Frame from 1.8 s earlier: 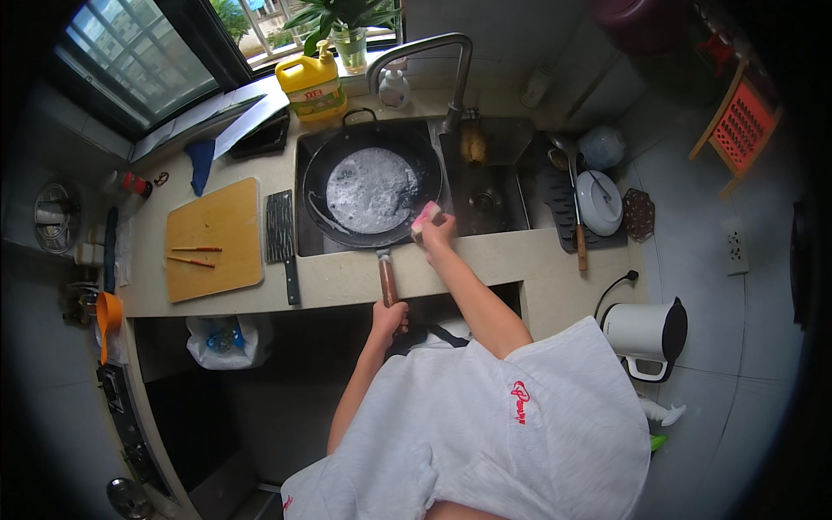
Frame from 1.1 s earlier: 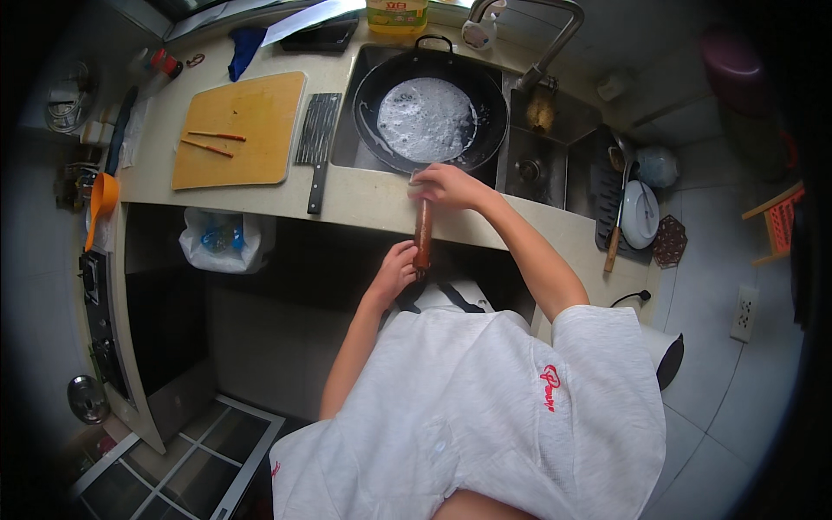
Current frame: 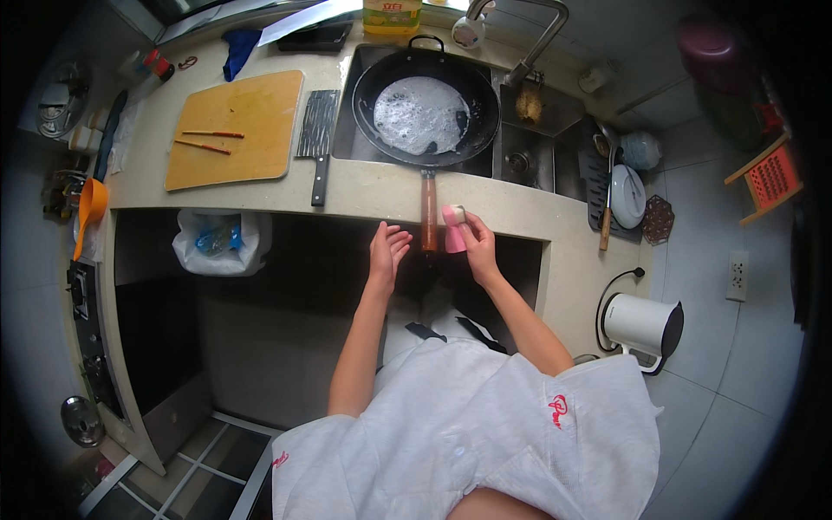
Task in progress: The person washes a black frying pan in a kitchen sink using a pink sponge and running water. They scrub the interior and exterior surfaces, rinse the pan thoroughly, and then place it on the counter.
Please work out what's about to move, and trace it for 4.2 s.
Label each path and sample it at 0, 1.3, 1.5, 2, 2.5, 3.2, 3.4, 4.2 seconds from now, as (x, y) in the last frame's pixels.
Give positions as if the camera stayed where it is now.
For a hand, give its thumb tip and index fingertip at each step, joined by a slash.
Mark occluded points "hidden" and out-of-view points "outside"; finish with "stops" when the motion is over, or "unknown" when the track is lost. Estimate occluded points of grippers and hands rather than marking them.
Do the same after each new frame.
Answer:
pink sponge with scouring side: (455, 229) (431, 93) (430, 102) (443, 83) (448, 76) (443, 83) (440, 91) (432, 88)
left hand: (382, 221)/(400, 225) (434, 226)/(416, 228) (439, 168)/(401, 151) (452, 98)/(428, 83) (446, 89)/(435, 68) (446, 84)/(436, 78) (441, 85)/(440, 87) (414, 84)/(420, 88)
right hand: (458, 228)/(456, 213) (425, 81)/(428, 98) (433, 78)/(419, 89) (535, 66)/(546, 64) (508, 74)/(507, 68) (444, 79)/(440, 80) (447, 73)/(438, 87) (433, 90)/(427, 75)

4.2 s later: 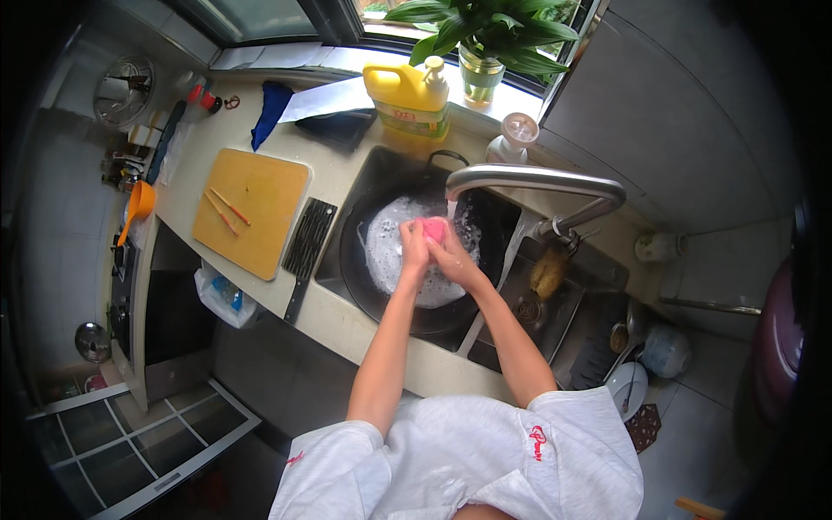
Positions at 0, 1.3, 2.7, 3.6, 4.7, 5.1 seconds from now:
pink sponge with scouring side: (433, 230) (466, 237) (477, 175) (461, 207) (446, 161) (462, 209)
left hand: (417, 218)/(428, 218) (404, 251)/(407, 247) (377, 376)/(369, 372) stops
right hand: (425, 240)/(428, 215) (468, 219)/(464, 226) (475, 180)/(465, 169) (476, 182)/(452, 187) (456, 174)/(446, 167) (471, 190)/(453, 192)

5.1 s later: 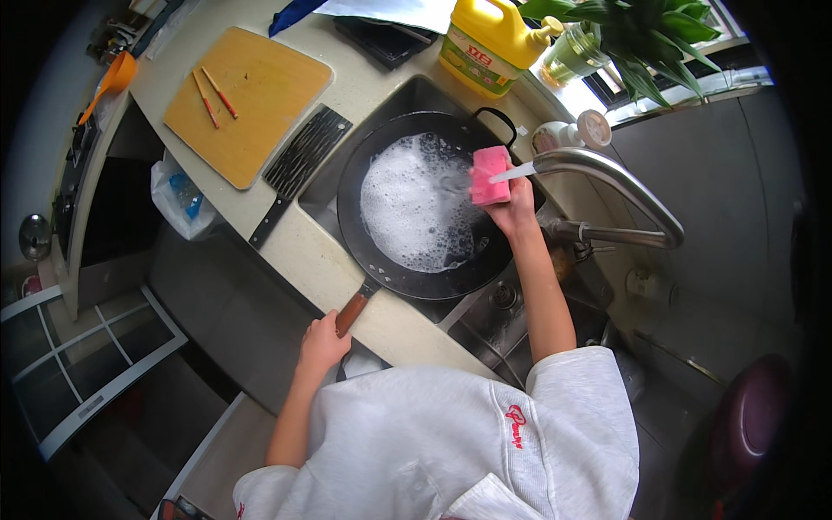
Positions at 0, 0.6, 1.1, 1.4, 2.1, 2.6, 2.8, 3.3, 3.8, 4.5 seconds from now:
pink sponge with scouring side: (490, 175) (476, 114) (483, 121) (505, 157) (464, 112) (344, 163) (338, 219) (464, 232) (485, 173) (426, 110)
right hand: (508, 161)/(487, 155) (482, 126)/(473, 109) (493, 137)/(482, 121) (508, 148)/(499, 140) (453, 128)/(465, 103) (350, 177)/(338, 166) (348, 236)/(337, 229) (478, 215)/(460, 209) (521, 163)/(485, 151) (419, 128)/(421, 105)

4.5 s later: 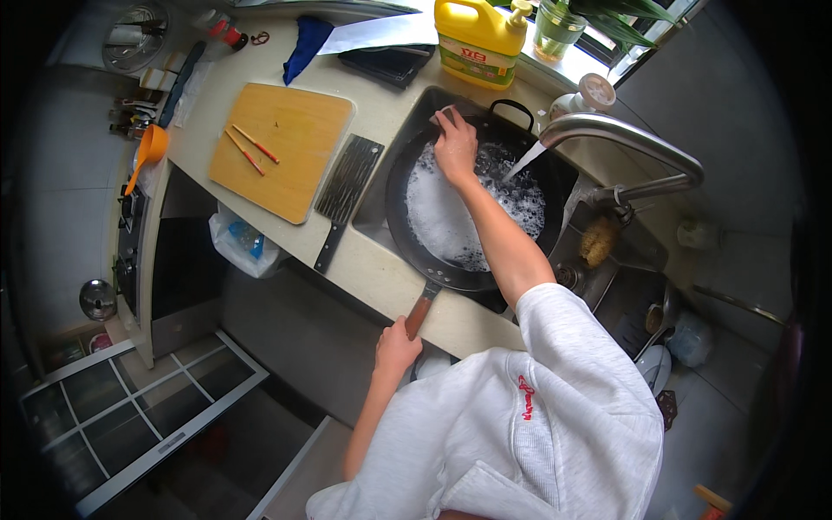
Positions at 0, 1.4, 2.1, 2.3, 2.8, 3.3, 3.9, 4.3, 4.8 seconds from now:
pink sponge with scouring side: (445, 117) (533, 149) (502, 152) (505, 175) (641, 225) (590, 244) (495, 214) (420, 178) (376, 118)
left hand: (416, 335)/(406, 327) (410, 334)/(401, 326) (416, 329)/(406, 320) (418, 327)/(409, 317) (421, 328)/(411, 318) (411, 333)/(400, 324) (425, 328)/(407, 321) (389, 305)/(380, 298) (342, 329)/(342, 327)
right hand: (443, 135)/(438, 113) (541, 163)/(531, 150) (520, 128)/(505, 131) (506, 153)/(497, 170) (646, 205)/(641, 210) (597, 227)/(593, 220) (485, 216)/(497, 211) (413, 189)/(425, 161) (370, 114)/(390, 107)

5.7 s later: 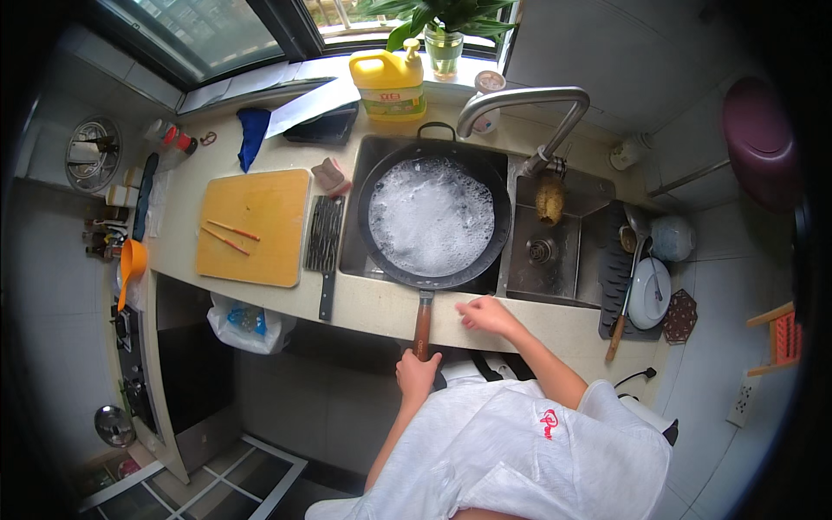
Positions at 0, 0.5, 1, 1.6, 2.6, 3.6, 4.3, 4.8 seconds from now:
black frying pan with wooden handle: (433, 214) (434, 213) (438, 216) (447, 209) (446, 183) (441, 213) (432, 219) (439, 211)
left hand: (439, 355)/(419, 360) (428, 356)/(423, 355) (431, 365)/(427, 362) (445, 373)/(436, 370) (441, 371)/(433, 365) (421, 357)/(414, 355) stops
right hand: (457, 305)/(466, 321) (410, 325)/(411, 330) (409, 322)/(424, 326) (416, 327)/(429, 330) (418, 314)/(426, 315) (565, 150)/(571, 162) (472, 156)/(457, 164) (447, 160)/(443, 163)

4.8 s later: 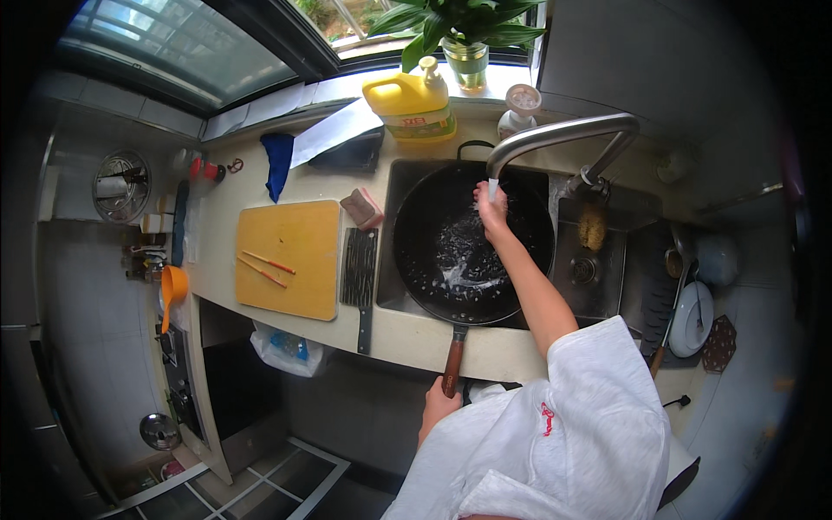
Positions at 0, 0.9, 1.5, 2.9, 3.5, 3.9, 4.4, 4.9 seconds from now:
pink sponge with scouring side: (363, 208) (480, 221) (420, 291) (445, 194) (522, 251) (440, 187) (505, 272) (508, 265)
right hand: (480, 184)/(476, 187) (495, 213)/(483, 205) (422, 292)/(415, 284) (442, 209)/(438, 195) (519, 261)/(519, 255) (433, 193)/(436, 180) (501, 286)/(498, 276) (604, 165)/(607, 156)

